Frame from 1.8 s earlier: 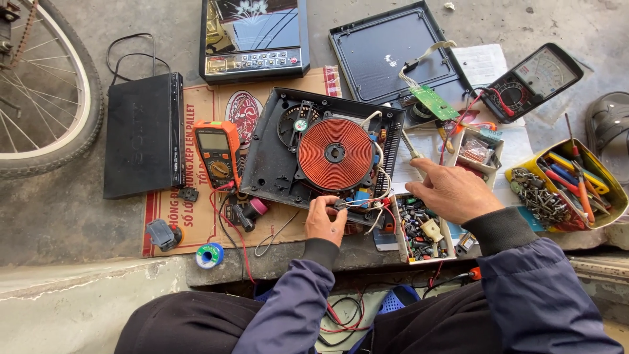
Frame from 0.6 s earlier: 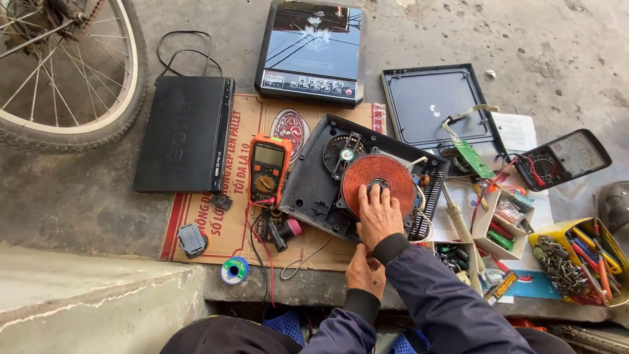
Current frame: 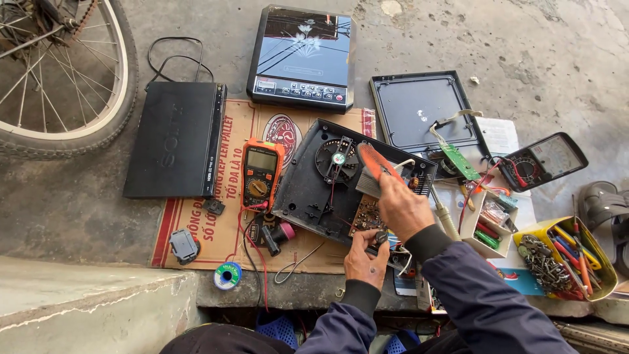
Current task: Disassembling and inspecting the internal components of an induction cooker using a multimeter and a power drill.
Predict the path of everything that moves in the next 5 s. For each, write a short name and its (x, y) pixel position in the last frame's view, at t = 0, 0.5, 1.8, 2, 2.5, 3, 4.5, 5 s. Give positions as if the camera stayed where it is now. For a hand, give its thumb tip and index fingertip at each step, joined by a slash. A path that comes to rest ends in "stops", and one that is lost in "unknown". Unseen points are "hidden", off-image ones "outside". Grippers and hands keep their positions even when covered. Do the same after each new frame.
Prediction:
round copper induction coil: (380, 168) (426, 169) (372, 184) (373, 190) (380, 187) (381, 186) stops
small black temperature sensor: (380, 237) (397, 188) hidden hidden hidden hidden (376, 195) (374, 195)
left hand: (385, 246)/(377, 236) (399, 195)/(395, 182) (377, 199)/(373, 192) (369, 214)/(367, 199) (362, 216)/(363, 207) (360, 210)/(363, 204) stops
right hand: (388, 191)/(388, 172) (455, 185)/(454, 173) (386, 220)/(378, 202) (382, 230)/(377, 204) (382, 231)/(377, 205) (381, 228)/(377, 204) stops

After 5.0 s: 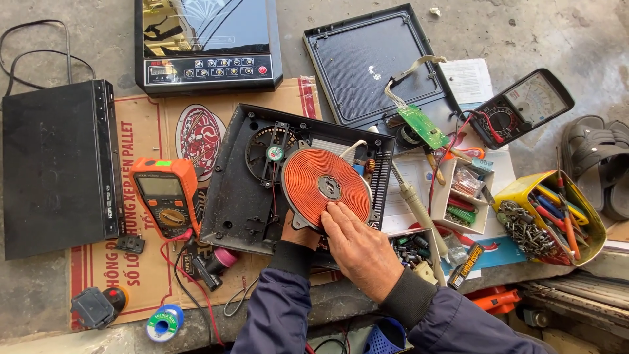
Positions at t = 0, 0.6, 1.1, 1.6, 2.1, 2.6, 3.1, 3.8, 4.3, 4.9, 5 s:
small black temperature sensor: (329, 187) (330, 188) (330, 185) (328, 188) (328, 191) (328, 191) (333, 191) (327, 192) (326, 191) (322, 181) (319, 177)
left hand: (316, 208)/(318, 194) (313, 204)/(316, 188) (314, 204)/(317, 191) (314, 203)/(316, 194) (308, 211)/(312, 198) (304, 212)/(310, 205) (285, 190)/(303, 189) (289, 188)/(299, 184) (288, 184)/(298, 184) (294, 189)/(284, 183) (291, 184)/(282, 178)
right hand: (333, 237)/(327, 211) (333, 237)/(328, 211) (333, 234)/(329, 209) (333, 238)/(328, 211) (331, 244)/(323, 216) (331, 244)/(324, 217) (333, 236)/(322, 216) (340, 213)/(333, 190) (336, 214)/(330, 196) (407, 186)/(413, 152) (409, 187)/(416, 153)

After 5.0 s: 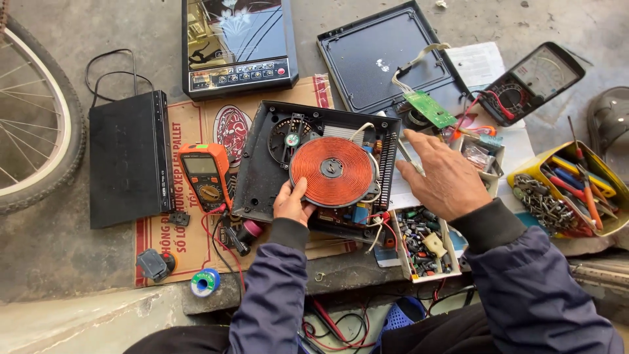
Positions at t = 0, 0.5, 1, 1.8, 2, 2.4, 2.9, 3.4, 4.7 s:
round copper induction coil: (331, 170) (320, 172) (319, 175) (325, 178) (325, 177) (324, 171) (318, 174) (320, 175) (327, 174)
small black temperature sensor: (331, 168) (321, 171) (320, 175) (324, 179) (323, 177) (324, 170) (317, 174) (319, 175) (326, 173)
left hand: (305, 176)/(298, 172) (304, 180)/(289, 177) (291, 210)/(282, 200) (291, 209)/(288, 208) (292, 208)/(289, 207) (290, 201)/(286, 198) (285, 206)/(280, 201) (287, 207)/(282, 200) (290, 202)/(288, 195)
right hand: (400, 160)/(407, 130) (404, 162)/(410, 135) (394, 183)/(391, 180) (378, 203)/(367, 201) (378, 203)/(369, 200) (378, 198)/(370, 198) (367, 208)/(359, 205) (368, 211)/(367, 209) (367, 214)/(372, 212)

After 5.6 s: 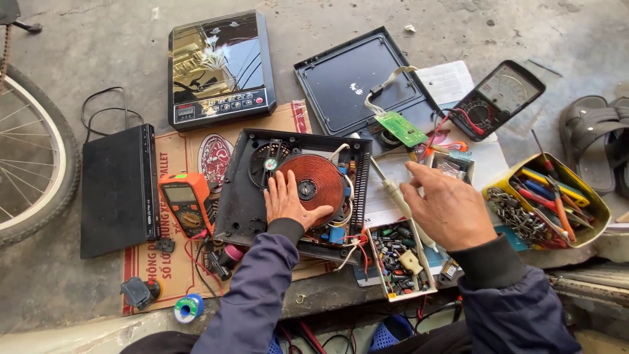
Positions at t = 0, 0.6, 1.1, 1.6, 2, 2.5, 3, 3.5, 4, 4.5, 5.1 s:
left hand: (333, 208)/(289, 171) (350, 206)/(301, 172) (351, 187)/(295, 170) (329, 209)/(290, 185) (324, 218)/(297, 190) (325, 222)/(300, 194) (323, 222)/(299, 195) (301, 190)/(292, 191) (301, 193)/(292, 188) (300, 195)/(297, 187) (303, 197)/(300, 193)
right hand: (406, 184)/(412, 165) (409, 183)/(409, 161) (399, 183)/(401, 163) (382, 190)/(384, 167) (381, 192)/(380, 169) (379, 192)/(379, 170) (377, 193)/(378, 172) (378, 190)/(379, 170) (379, 191)/(382, 172) (378, 191)/(381, 172) (372, 192)/(376, 174)

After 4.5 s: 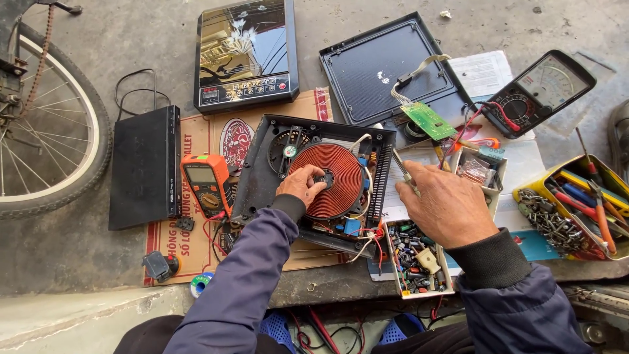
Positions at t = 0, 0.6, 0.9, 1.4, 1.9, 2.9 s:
small black temperature sensor: (325, 180) (328, 180) (328, 180) (330, 181) (344, 179) (344, 179)
left hand: (323, 186)/(321, 178) (326, 188)/(323, 183) (322, 186)/(323, 175) (327, 185)/(327, 178) (312, 186)/(301, 167) (240, 317)/(261, 302)
right hand: (405, 184)/(409, 165) (398, 185)/(403, 167) (395, 186)/(399, 169) (388, 196)/(390, 178) (385, 188)/(388, 167) (618, 353)/(619, 312)

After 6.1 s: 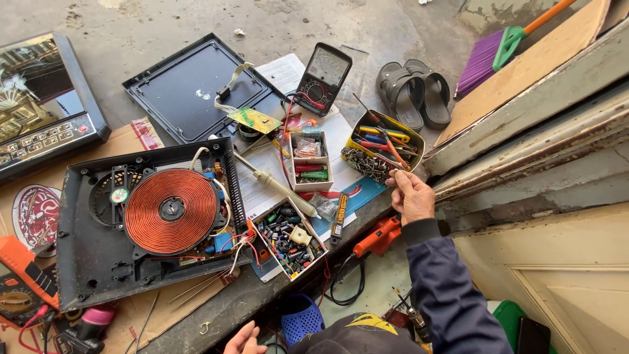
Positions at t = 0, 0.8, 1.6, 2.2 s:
small silver screw: (396, 172) (326, 293) (315, 288) (312, 289)
right hand: (399, 174)/(393, 173) (337, 295)/(330, 286) (325, 297)/(324, 287) (321, 304)/(318, 287)

